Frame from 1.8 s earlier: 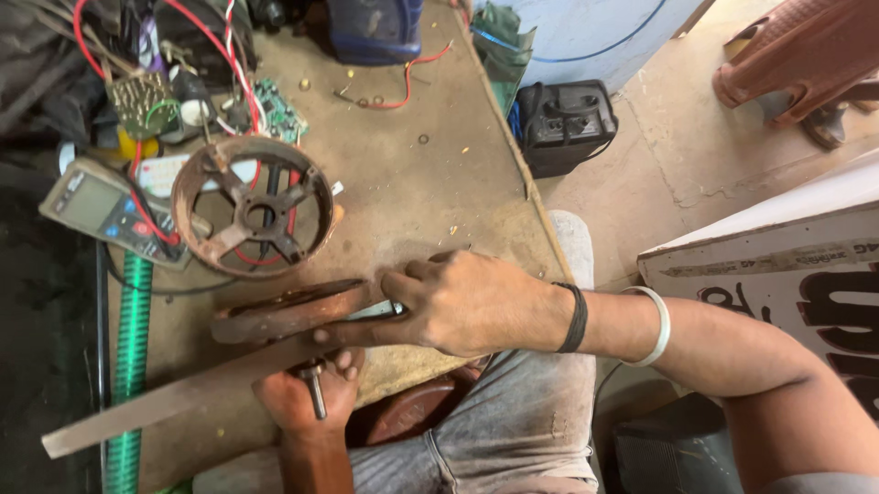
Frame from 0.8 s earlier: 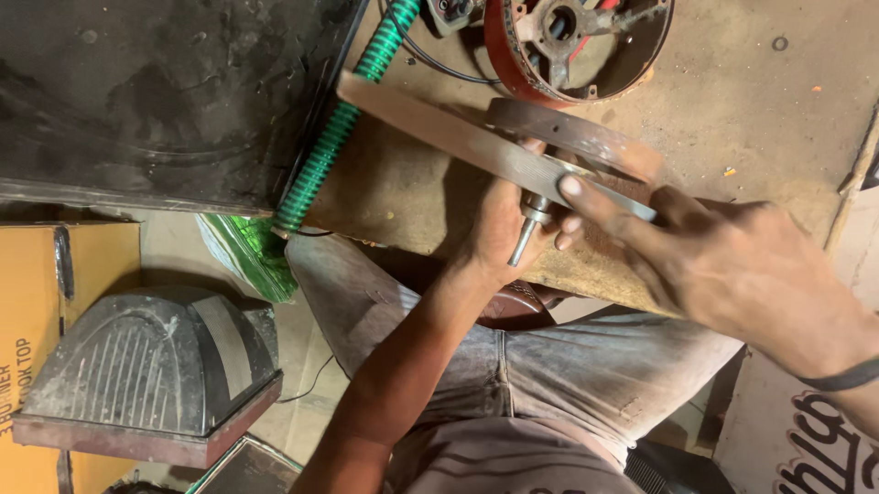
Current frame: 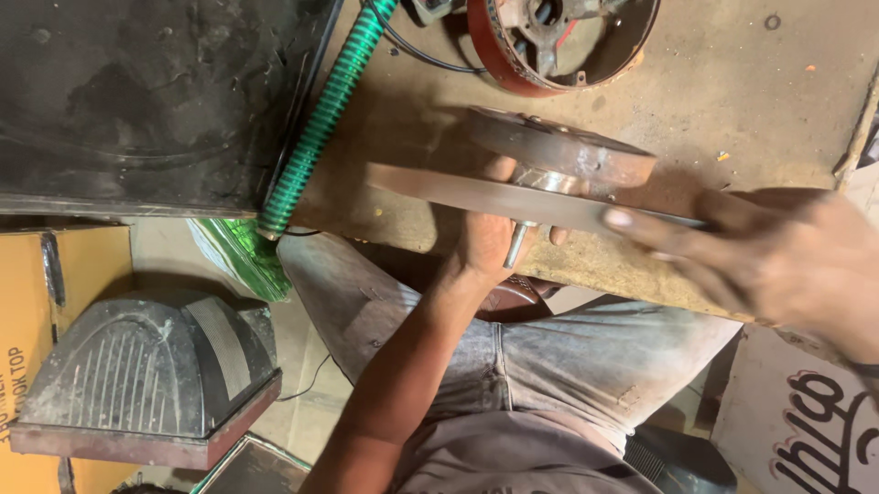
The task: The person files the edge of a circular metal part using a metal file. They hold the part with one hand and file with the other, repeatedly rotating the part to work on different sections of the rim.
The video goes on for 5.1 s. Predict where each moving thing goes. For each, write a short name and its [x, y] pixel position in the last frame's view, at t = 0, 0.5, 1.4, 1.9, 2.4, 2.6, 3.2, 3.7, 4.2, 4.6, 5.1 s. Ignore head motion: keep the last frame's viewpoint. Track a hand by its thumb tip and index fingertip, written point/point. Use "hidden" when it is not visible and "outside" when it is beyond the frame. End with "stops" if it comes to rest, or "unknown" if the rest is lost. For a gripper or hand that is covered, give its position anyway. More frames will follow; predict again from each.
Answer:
flat metal file with wooden handle: [584, 214] [565, 220] [637, 246] [792, 251] [750, 226] [754, 220] [730, 206] [636, 210] [620, 201] [567, 196] [554, 184]
round rusty motor cover with rotor and shaft: [559, 158] [564, 173] [519, 154] [441, 183] [553, 168] [542, 148] [525, 143] [574, 166] [563, 156] [552, 155] [545, 146]
left hand: [501, 155]/[560, 169] [538, 190]/[565, 202] [461, 154]/[542, 178] [430, 214]/[460, 199] [491, 175]/[566, 187] [487, 156]/[571, 187] [490, 170]/[548, 184] [539, 176]/[581, 210] [518, 161]/[567, 202] [501, 157]/[563, 184] [506, 157]/[560, 177]
right hand: [671, 264]/[619, 219] [629, 247]/[597, 217] [672, 240]/[656, 241] [775, 207]/[785, 206] [776, 232]/[811, 213] [775, 229]/[821, 208] [763, 219]/[785, 193] [663, 223]/[658, 197] [635, 234]/[623, 181] [626, 242]/[605, 194] [633, 230]/[606, 186]

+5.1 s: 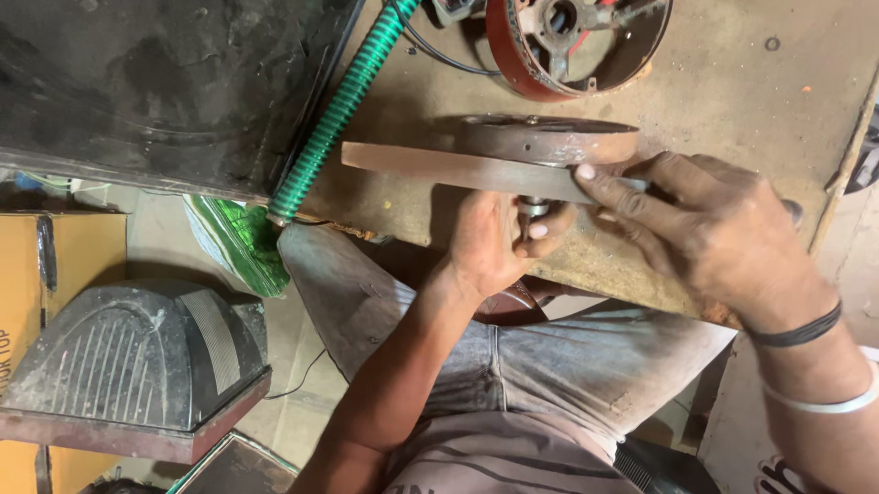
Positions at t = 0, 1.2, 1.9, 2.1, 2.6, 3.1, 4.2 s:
flat metal file with wooden handle: [556, 182] [607, 190] [654, 200] [598, 184] [657, 187] [589, 204] [567, 199]
right hand: [629, 229]/[606, 185] [655, 223]/[633, 185] [667, 218]/[651, 177] [652, 230]/[638, 188] [691, 209]/[681, 179] [593, 218]/[605, 183] [574, 213]/[580, 184]

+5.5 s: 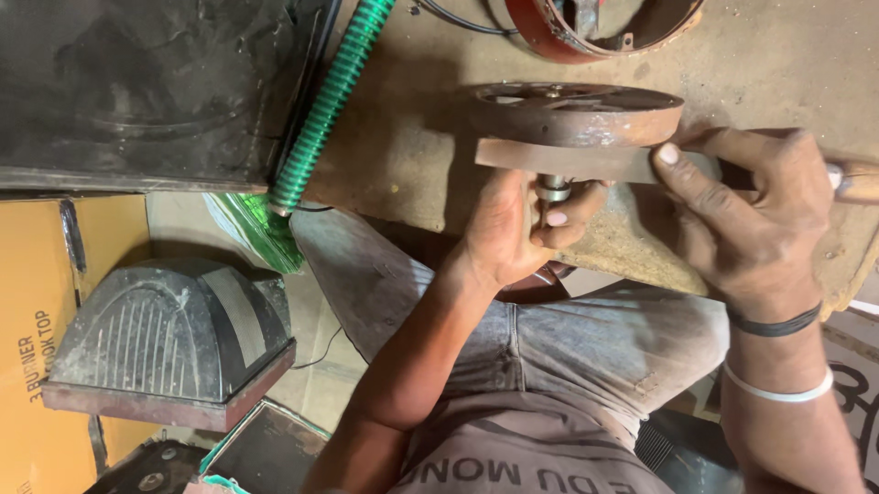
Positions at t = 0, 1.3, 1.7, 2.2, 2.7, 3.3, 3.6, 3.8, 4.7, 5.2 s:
flat metal file with wooden handle: [646, 165] [613, 150] [557, 176] [631, 180] [651, 170] [583, 179] [623, 184] [571, 179] [554, 177] [571, 179]
round rusty motor cover with rotor and shaft: [577, 123] [564, 119] [553, 127] [440, 138] [487, 136] [473, 133] [491, 136] [475, 138] [472, 140] [485, 142]
left hand: [539, 131]/[594, 168] [526, 137]/[569, 158] [512, 138]/[545, 146] [438, 150]/[472, 130] [461, 143]/[504, 140] [474, 145]/[498, 137] [477, 149]/[508, 147] [465, 143]/[496, 142] [466, 145]/[498, 142] [472, 152]/[505, 145]
right hand: [658, 184]/[650, 160] [616, 178]/[612, 168] [602, 197]/[592, 176] [614, 228]/[592, 201] [629, 208]/[610, 186] [586, 221]/[560, 185] [620, 222]/[588, 192] [572, 226]/[546, 188] [567, 225]/[543, 189] [581, 222]/[549, 187]

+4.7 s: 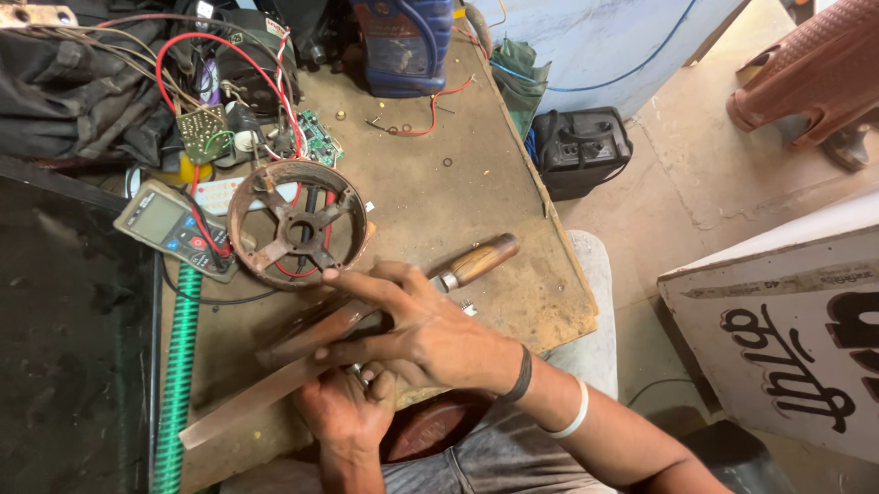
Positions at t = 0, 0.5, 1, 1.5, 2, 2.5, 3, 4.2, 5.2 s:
flat metal file with wooden handle: [350, 339] [361, 333] [364, 328] [399, 300] [400, 302] [407, 289] [407, 293] [412, 282] [389, 311]
round rusty motor cover with rotor and shaft: [313, 336] [323, 331] [340, 319] [354, 302] [360, 300] [365, 295] [365, 294] [350, 301] [348, 300]
left hand: [312, 342]/[333, 325] [318, 343]/[339, 323] [329, 331]/[361, 309] [337, 322]/[371, 321] [334, 321]/[383, 313] [346, 315]/[385, 313] [341, 317]/[385, 313] [327, 325]/[374, 319] [315, 327]/[365, 294]
right hand: [385, 359]/[345, 353] [390, 351]/[347, 350] [402, 345]/[362, 338] [400, 326]/[377, 318] [393, 326]/[381, 323] [401, 316]/[390, 314] [409, 316]/[393, 316] [394, 313]/[380, 311] [378, 348]/[359, 345]

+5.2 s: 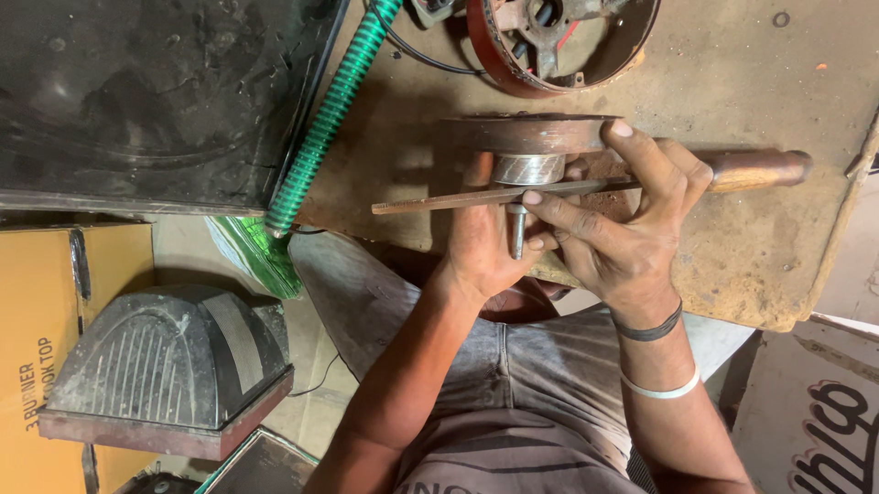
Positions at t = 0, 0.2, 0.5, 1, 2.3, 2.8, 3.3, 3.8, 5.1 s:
flat metal file with wooden handle: [584, 187] [585, 189] [586, 194] [588, 197] [583, 186] [577, 191] [635, 170] [644, 181] [644, 181]
left hand: [478, 149]/[551, 151] [479, 148]/[552, 153] [486, 162]/[552, 156] [482, 159]/[544, 158] [464, 150]/[546, 161] [484, 156]/[537, 175] [498, 157]/[548, 175] [479, 156]/[541, 167] [501, 155]/[546, 171]
right hand: [534, 216]/[531, 199] [533, 214]/[533, 200] [538, 220]/[538, 203] [536, 221]/[543, 204] [592, 196]/[669, 201] [596, 191]/[664, 193] [650, 164]/[709, 151] [669, 181]/[710, 184] [659, 173]/[689, 161]

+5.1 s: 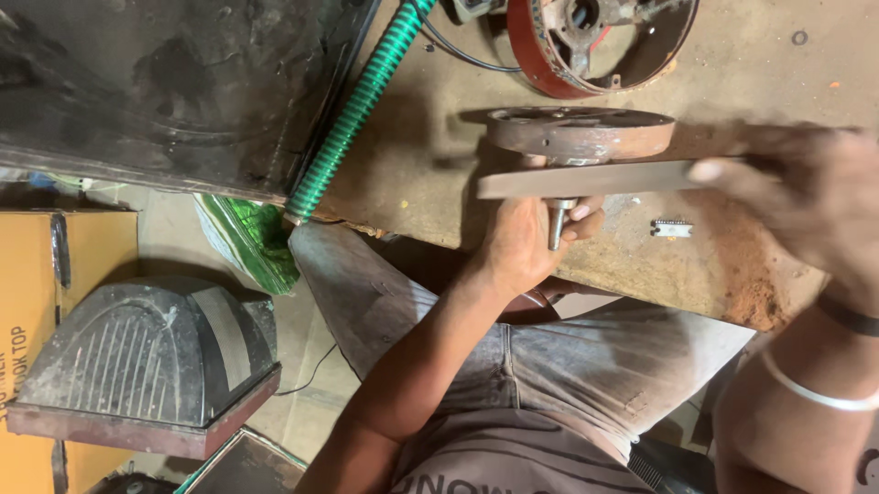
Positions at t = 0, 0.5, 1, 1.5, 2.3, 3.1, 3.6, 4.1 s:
flat metal file with wooden handle: [673, 176] [702, 171] [610, 165] [583, 169] [580, 221] [589, 209] [562, 216] [609, 255]
round rusty motor cover with rotor and shaft: [580, 141] [564, 137] [555, 133] [565, 131] [471, 166] [469, 158] [482, 153] [474, 171]
left hand: [536, 146]/[581, 162] [531, 147]/[570, 168] [531, 141]/[565, 161] [534, 142]/[570, 151] [474, 141]/[513, 133] [488, 148]/[514, 137] [517, 141]/[534, 132] [471, 170]/[496, 144]
right hand: [692, 167]/[717, 157] [716, 158]/[722, 161] [650, 162]/[670, 172] [628, 178]/[652, 170] [603, 232]/[610, 208] [615, 225]/[619, 204] [570, 238]/[582, 209] [641, 257]/[645, 229]

